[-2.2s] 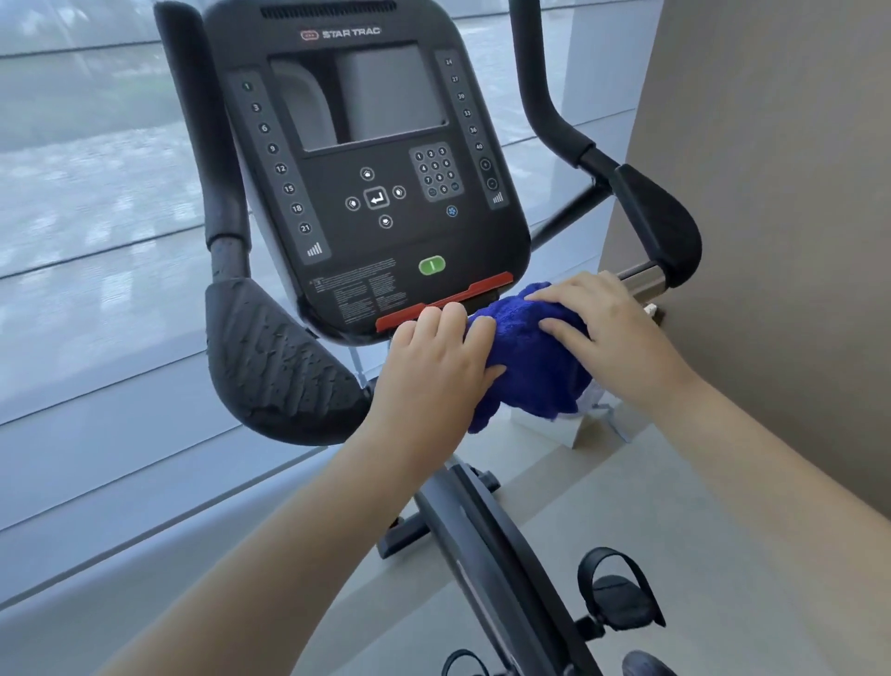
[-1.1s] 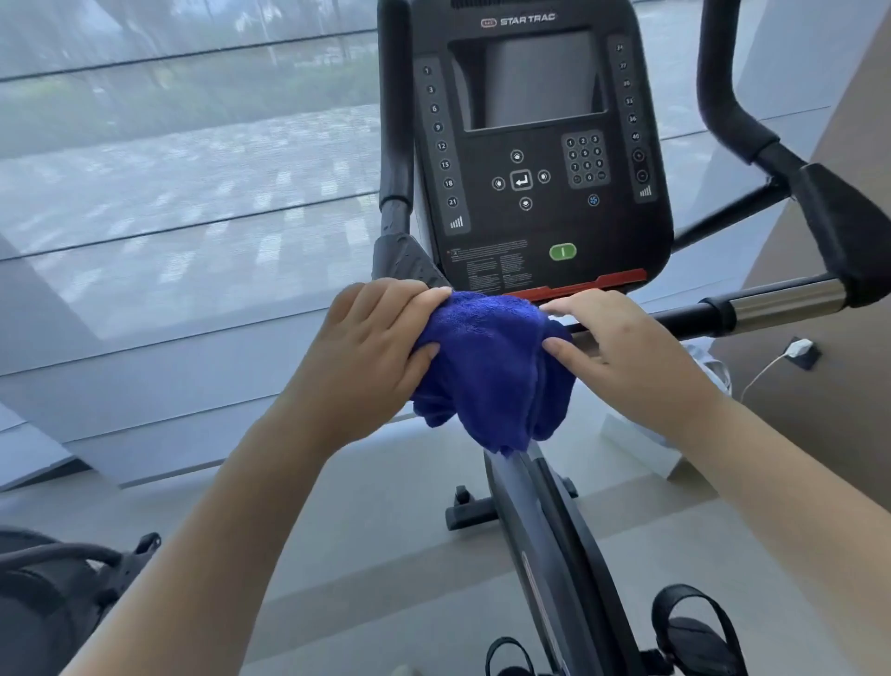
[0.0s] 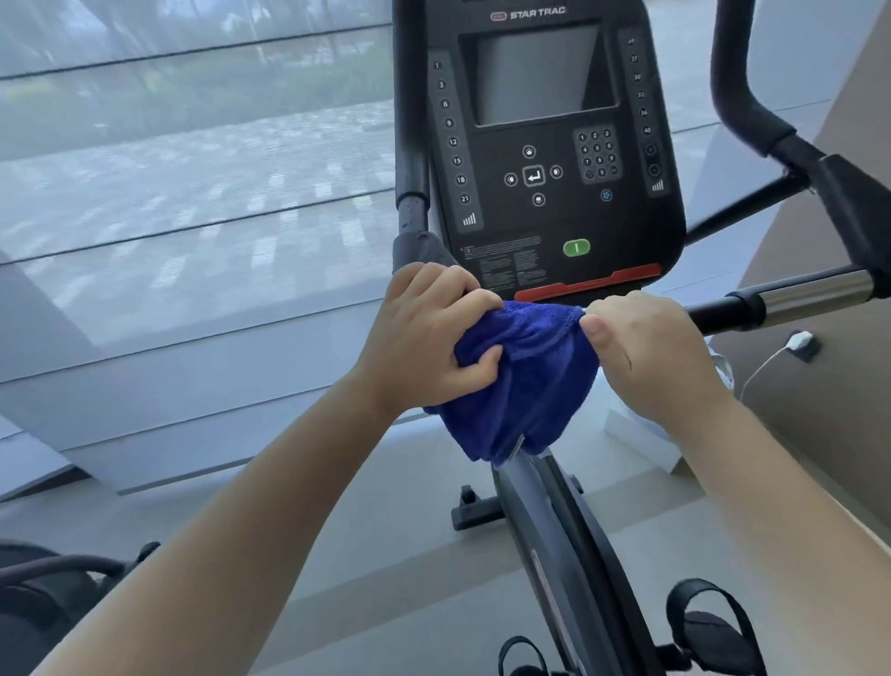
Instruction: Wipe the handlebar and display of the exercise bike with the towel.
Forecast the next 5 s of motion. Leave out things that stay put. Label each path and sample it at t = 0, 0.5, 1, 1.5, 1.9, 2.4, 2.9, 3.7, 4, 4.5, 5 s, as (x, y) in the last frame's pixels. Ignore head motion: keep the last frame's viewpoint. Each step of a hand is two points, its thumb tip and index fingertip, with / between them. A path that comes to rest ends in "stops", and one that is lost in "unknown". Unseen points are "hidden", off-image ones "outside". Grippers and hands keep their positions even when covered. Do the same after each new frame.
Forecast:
blue towel: (512, 371) (470, 358) (461, 329) (468, 324) (456, 281) (450, 294) (460, 327) (446, 251) (452, 257) (461, 329) (474, 337)
left hand: (492, 342)/(489, 311) (454, 307)/(461, 288) (508, 311)/(423, 242) (502, 293)/(430, 233) (459, 235)/(402, 200) (461, 266)/(430, 219) (494, 342)/(462, 280) (449, 230)/(386, 176) (447, 248)/(407, 184) (507, 360)/(494, 311) (526, 385)/(499, 310)
right hand: (594, 300)/(610, 340) (599, 292)/(601, 331) (595, 287)/(604, 334) (583, 291)/(600, 341) (587, 292)/(610, 340) (597, 289)/(606, 336) (596, 291)/(605, 334) (609, 300)/(614, 341) stops

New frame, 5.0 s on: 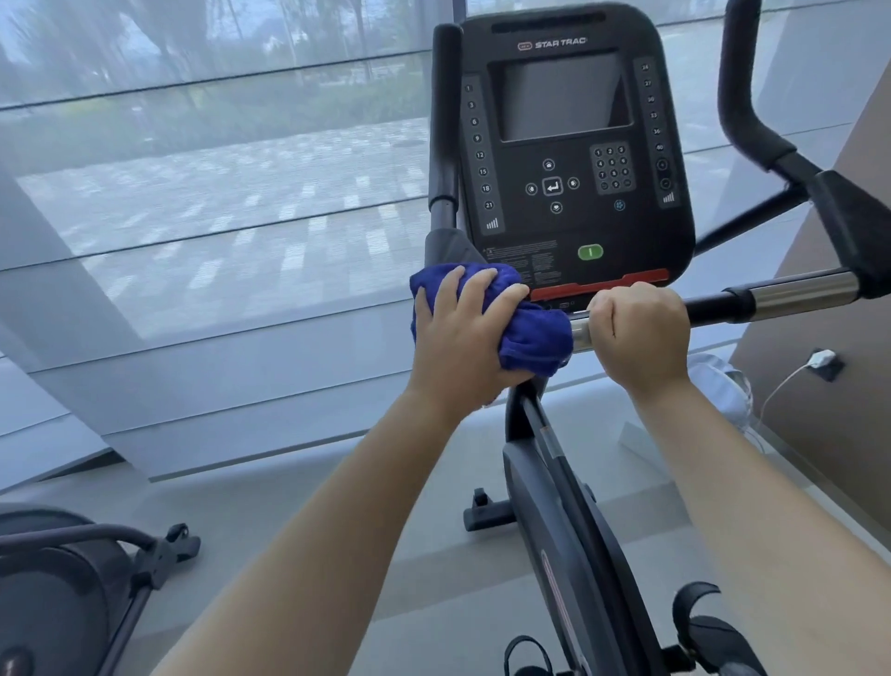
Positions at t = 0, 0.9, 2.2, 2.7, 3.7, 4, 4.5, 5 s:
blue towel: (493, 318) (468, 265) (487, 286) (489, 284) (492, 292) (465, 285) (433, 255) (432, 229)
left hand: (536, 360)/(516, 296) (464, 231)/(436, 202) (492, 254)/(473, 206) (535, 283)/(522, 268) (526, 319)/(530, 279) (481, 283)/(490, 249) (433, 235)/(440, 210) (430, 194)/(427, 175)
right hand: (611, 293)/(613, 324) (618, 292)/(611, 325) (619, 292)/(609, 322) (617, 292)/(609, 325) (604, 294)/(606, 325) (530, 260)/(526, 284) (491, 254)/(499, 286) (487, 249)/(496, 282)

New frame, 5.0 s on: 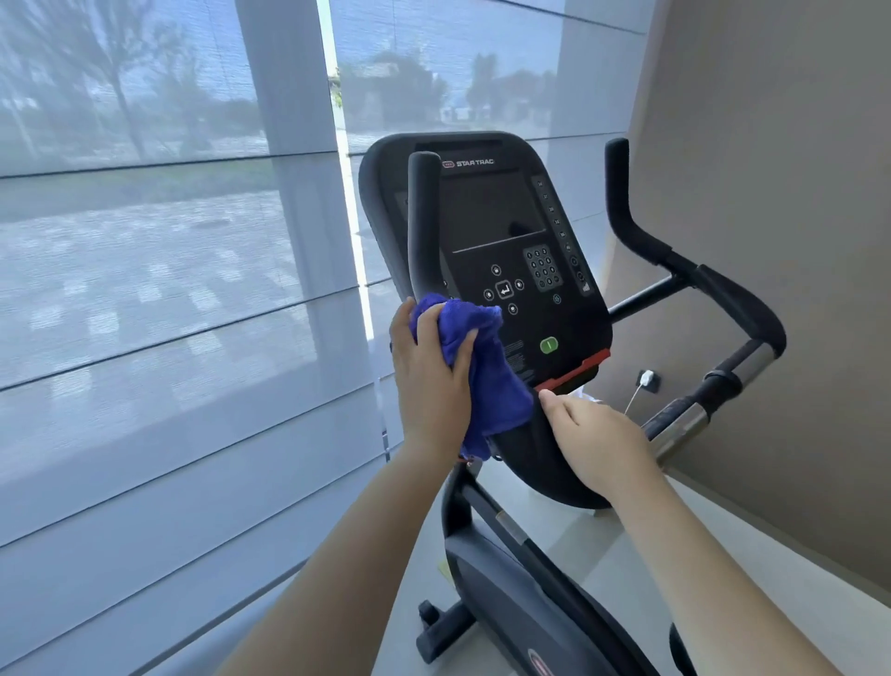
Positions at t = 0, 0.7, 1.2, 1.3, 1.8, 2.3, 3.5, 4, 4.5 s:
blue towel: (473, 369) (465, 345) (448, 313) (440, 301) (437, 285) (433, 244) (436, 199) (427, 204) (434, 196)
left hand: (467, 332)/(451, 309) (487, 324)/(408, 276) (455, 290)/(391, 239) (451, 277)/(391, 237) (460, 249)/(398, 207) (457, 219)/(390, 157) (481, 196)/(462, 113) (454, 175)/(451, 157) (465, 178)/(461, 154)
right hand: (550, 384)/(545, 411) (551, 385)/(545, 412) (550, 384)/(544, 411) (551, 384)/(545, 411) (546, 382)/(536, 404) (447, 370)/(486, 370) (447, 371)/(484, 370) (446, 368)/(481, 364) (444, 369)/(478, 365)

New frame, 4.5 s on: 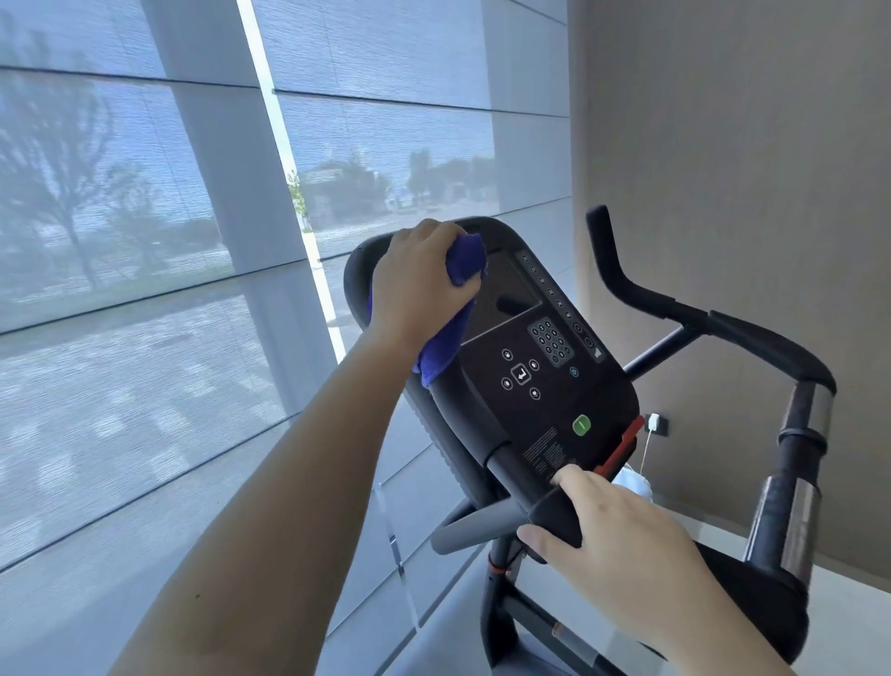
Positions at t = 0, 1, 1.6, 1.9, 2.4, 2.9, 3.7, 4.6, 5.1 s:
blue towel: (443, 295) (448, 296) (445, 321) (453, 371) (468, 408) (484, 442) (432, 303) stops
left hand: (475, 272)/(465, 247) (465, 254)/(448, 232) (465, 292)/(405, 253) (462, 347)/(420, 317) (468, 383)/(434, 364) (481, 409)/(450, 397) (442, 270)/(401, 239) (501, 279)/(478, 248) (500, 292)/(482, 277)
right hand: (513, 510)/(548, 493) (513, 512)/(544, 487) (515, 510)/(549, 492) (516, 510)/(550, 491) (518, 510)/(556, 493) (515, 511)/(557, 455) (524, 507)/(550, 441) (516, 548)/(551, 485) (517, 541)/(550, 488)

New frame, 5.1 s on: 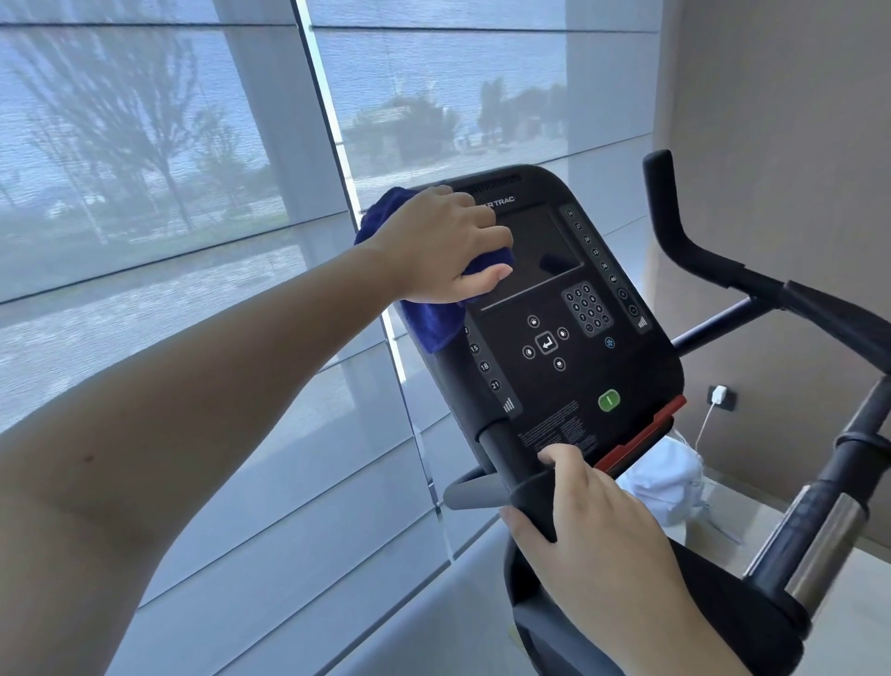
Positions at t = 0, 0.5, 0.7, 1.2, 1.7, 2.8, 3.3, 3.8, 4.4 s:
blue towel: (429, 268) (432, 257) (431, 259) (439, 284) (444, 316) (494, 416) (495, 402) (490, 390) (419, 237)
left hand: (506, 261)/(494, 242) (513, 297)/(494, 282) (515, 300)/(493, 287) (524, 355)/(501, 345) (531, 368)/(518, 372) (541, 464)/(534, 418) (535, 445)/(528, 391) (510, 398)/(499, 369) (399, 211)/(389, 199)
right hand: (497, 519)/(538, 472) (503, 478)/(533, 434) (506, 477)/(532, 440) (508, 475)/(535, 448) (511, 479)/(541, 455) (514, 502)/(578, 505) (546, 506)/(572, 499) (546, 512)/(569, 500) (545, 510)/(571, 513)

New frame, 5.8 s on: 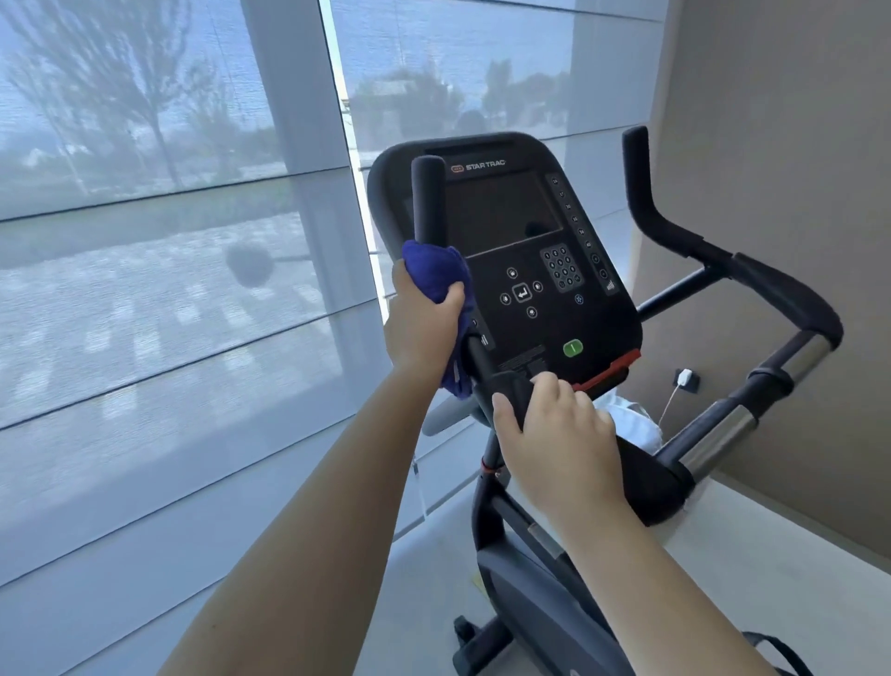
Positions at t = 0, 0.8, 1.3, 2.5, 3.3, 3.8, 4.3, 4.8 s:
blue towel: (441, 304) (464, 365) (439, 378) (454, 377) (569, 441) (525, 439) (526, 447) (541, 471)
left hand: (453, 284)/(410, 259) (481, 351)/(448, 317) (446, 349)/(423, 323) (472, 388)/(446, 329) (534, 408)/(536, 371) (454, 365)/(480, 329) (478, 362)/(501, 360) (508, 403)/(544, 408)
right hand: (502, 394)/(534, 406) (517, 389)/(534, 399) (529, 389)/(534, 393) (516, 389)/(518, 333) (654, 406)/(675, 408) (491, 394)/(536, 351) (503, 411)/(544, 373) (549, 447)/(588, 427)

